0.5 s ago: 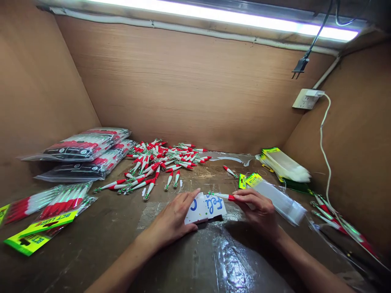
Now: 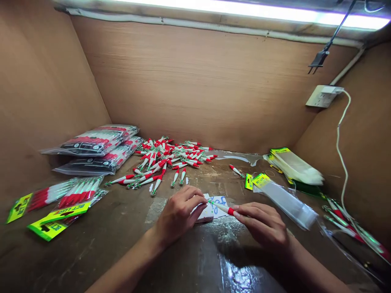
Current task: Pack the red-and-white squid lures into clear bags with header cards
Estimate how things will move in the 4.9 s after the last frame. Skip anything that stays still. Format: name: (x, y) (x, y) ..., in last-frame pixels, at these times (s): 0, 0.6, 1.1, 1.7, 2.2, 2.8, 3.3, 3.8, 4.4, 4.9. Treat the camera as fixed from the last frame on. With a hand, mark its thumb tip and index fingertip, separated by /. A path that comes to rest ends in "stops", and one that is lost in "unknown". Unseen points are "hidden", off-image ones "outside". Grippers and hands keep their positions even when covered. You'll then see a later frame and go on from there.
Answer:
white cardboard sleeve with blue lettering: (209, 208) (209, 208) (209, 208) (209, 208) (206, 207) (211, 211) (215, 214) (216, 215) (216, 214) (217, 217)
red-and-white squid lure: (224, 208) (220, 213) (218, 216) (220, 214) (226, 203) (224, 211) (223, 218) stops
red-and-white squid lure: (237, 171) (237, 171) (237, 171) (237, 171) (237, 171) (237, 171) (238, 176) (240, 182) (238, 195) (226, 206)
left hand: (205, 205)/(209, 204) (211, 217)/(209, 208) (209, 215)/(206, 214) (196, 195)/(197, 197) (202, 224)/(201, 196) (205, 225)/(211, 197) (206, 227)/(211, 200) (205, 228)/(210, 202) (205, 226)/(210, 201) (219, 216)/(218, 205)
right hand: (248, 222)/(236, 216) (243, 229)/(229, 220) (240, 230)/(227, 222) (240, 222)/(230, 218) (238, 202)/(235, 201) (225, 220)/(220, 221) (227, 164)/(229, 162) (251, 184)/(249, 179) (250, 198)/(251, 194) (238, 215)/(234, 211)

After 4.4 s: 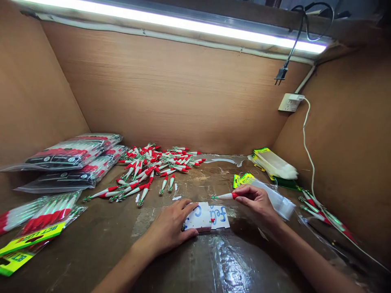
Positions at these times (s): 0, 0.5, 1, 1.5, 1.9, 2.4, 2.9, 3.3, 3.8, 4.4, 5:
red-and-white squid lure: (225, 196) (214, 208) (211, 208) (219, 210) (214, 220) hidden hidden hidden hidden hidden hidden
red-and-white squid lure: (171, 184) (171, 184) (171, 184) (171, 184) (171, 184) (171, 184) (168, 178) (212, 177) (224, 203) (214, 219) hidden
left hand: (195, 231)/(200, 206) (208, 219)/(207, 208) (193, 207)/(193, 208) (196, 231)/(194, 201) (196, 232)/(199, 204) (195, 236)/(198, 201) (195, 241)/(197, 203) (193, 234)/(199, 202) (195, 230)/(201, 201) (195, 233)/(200, 202) (196, 240)/(198, 209)
right hand: (236, 197)/(237, 194) (225, 215)/(221, 212) (224, 218)/(221, 215) (227, 209)/(226, 208) (214, 219)/(209, 222) (211, 197)/(208, 198) (171, 179)/(168, 179) (215, 181)/(209, 175) (233, 206)/(229, 205) (213, 216)/(209, 218) (168, 185)/(161, 187)

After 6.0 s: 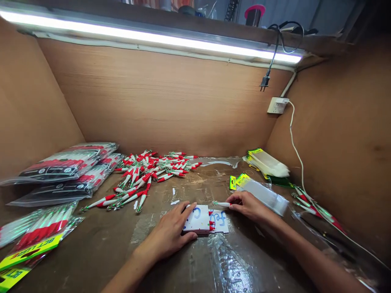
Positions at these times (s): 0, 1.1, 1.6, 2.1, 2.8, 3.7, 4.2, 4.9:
red-and-white squid lure: (223, 204) (213, 217) hidden hidden hidden hidden hidden hidden
red-and-white squid lure: (178, 173) (178, 173) (178, 173) (173, 177) (201, 172) (226, 200) (225, 201) (213, 205)
right hand: (228, 207)/(226, 206) (211, 213)/(208, 216) (185, 180)/(184, 175) (176, 180)/(179, 176) (204, 176)/(199, 178) (234, 202)/(230, 202) (232, 204)/(229, 207) (215, 206)/(212, 205)

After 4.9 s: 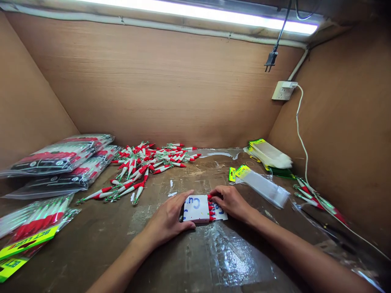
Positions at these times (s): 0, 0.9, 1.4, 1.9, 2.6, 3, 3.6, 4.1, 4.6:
white cardboard sleeve with blue lettering: (202, 209) (204, 209) (205, 209) (202, 212) (202, 212) (202, 218) (227, 244) (240, 226) (242, 219)
clear bag with yellow header card: (255, 185) (255, 185) (255, 181) (200, 210) (180, 187) (183, 185) (185, 190) (187, 194) (204, 216)
left hand: (193, 225)/(195, 192) (193, 226)/(197, 197) (191, 215)/(193, 188) (200, 218)/(198, 199) (170, 184)/(171, 189) (167, 189)/(169, 187) (172, 194)/(175, 190) (176, 201)/(180, 198) (198, 228)/(207, 219)
right hand: (212, 198)/(209, 197) (223, 190)/(220, 186) (258, 175)/(256, 175) (214, 212)/(206, 205) (212, 203)/(209, 185) (197, 237)/(184, 208) (252, 283)/(215, 263) (254, 248)/(246, 210) (262, 239)/(243, 199)

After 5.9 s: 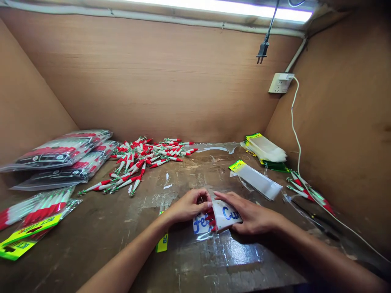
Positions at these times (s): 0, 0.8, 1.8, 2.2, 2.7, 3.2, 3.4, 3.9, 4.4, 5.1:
white cardboard sleeve with blue lettering: (219, 218) (213, 209) (207, 210) (205, 210) (208, 211) (214, 208) (216, 206) (177, 156) (163, 151) (181, 180)
clear bag with yellow header card: (186, 227) (176, 207) (180, 203) (180, 206) (181, 204) (182, 202) (184, 202) (181, 173) (177, 171) (186, 210)
left hand: (213, 204)/(210, 205) (206, 218)/(204, 210) (209, 219)/(213, 215) (208, 223)/(210, 225) (209, 225)/(212, 211) (215, 234)/(220, 189) (222, 228)/(222, 193) (178, 154)/(183, 142) (155, 151)/(175, 140) (161, 168)/(192, 170)
right hand: (238, 228)/(217, 193) (222, 224)/(212, 189) (219, 232)/(208, 197) (217, 234)/(208, 195) (216, 232)/(214, 200) (219, 233)/(218, 184) (220, 231)/(227, 177) (233, 201)/(241, 169) (227, 203)/(230, 174) (185, 164)/(184, 165)

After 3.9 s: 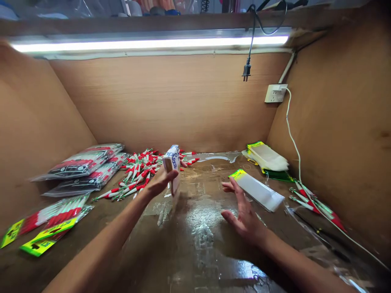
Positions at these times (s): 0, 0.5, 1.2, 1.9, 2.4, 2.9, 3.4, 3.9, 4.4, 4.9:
white cardboard sleeve with blue lettering: (173, 167) (160, 163) (177, 190) (210, 173) stops
clear bag with yellow header card: (173, 183) (170, 182) (180, 219) (175, 217) (189, 206) (190, 204) (190, 205) (189, 207) (187, 216) (187, 221)
left hand: (170, 166)/(178, 155) (149, 164)/(170, 153) (159, 178)/(188, 180) (151, 176)/(178, 168) (193, 198)/(193, 194) (197, 204)/(190, 205) (197, 203)/(192, 204) (192, 205)/(193, 202) (191, 195)/(195, 194) (192, 196)/(192, 193)
right hand: (224, 211)/(232, 180) (220, 213)/(223, 184) (180, 175)/(180, 175) (183, 209)/(183, 206) (197, 195)/(198, 195) (199, 195)/(198, 199) (204, 187)/(201, 179) (203, 192)/(204, 195) (200, 195)/(199, 197) (197, 195)/(198, 193)

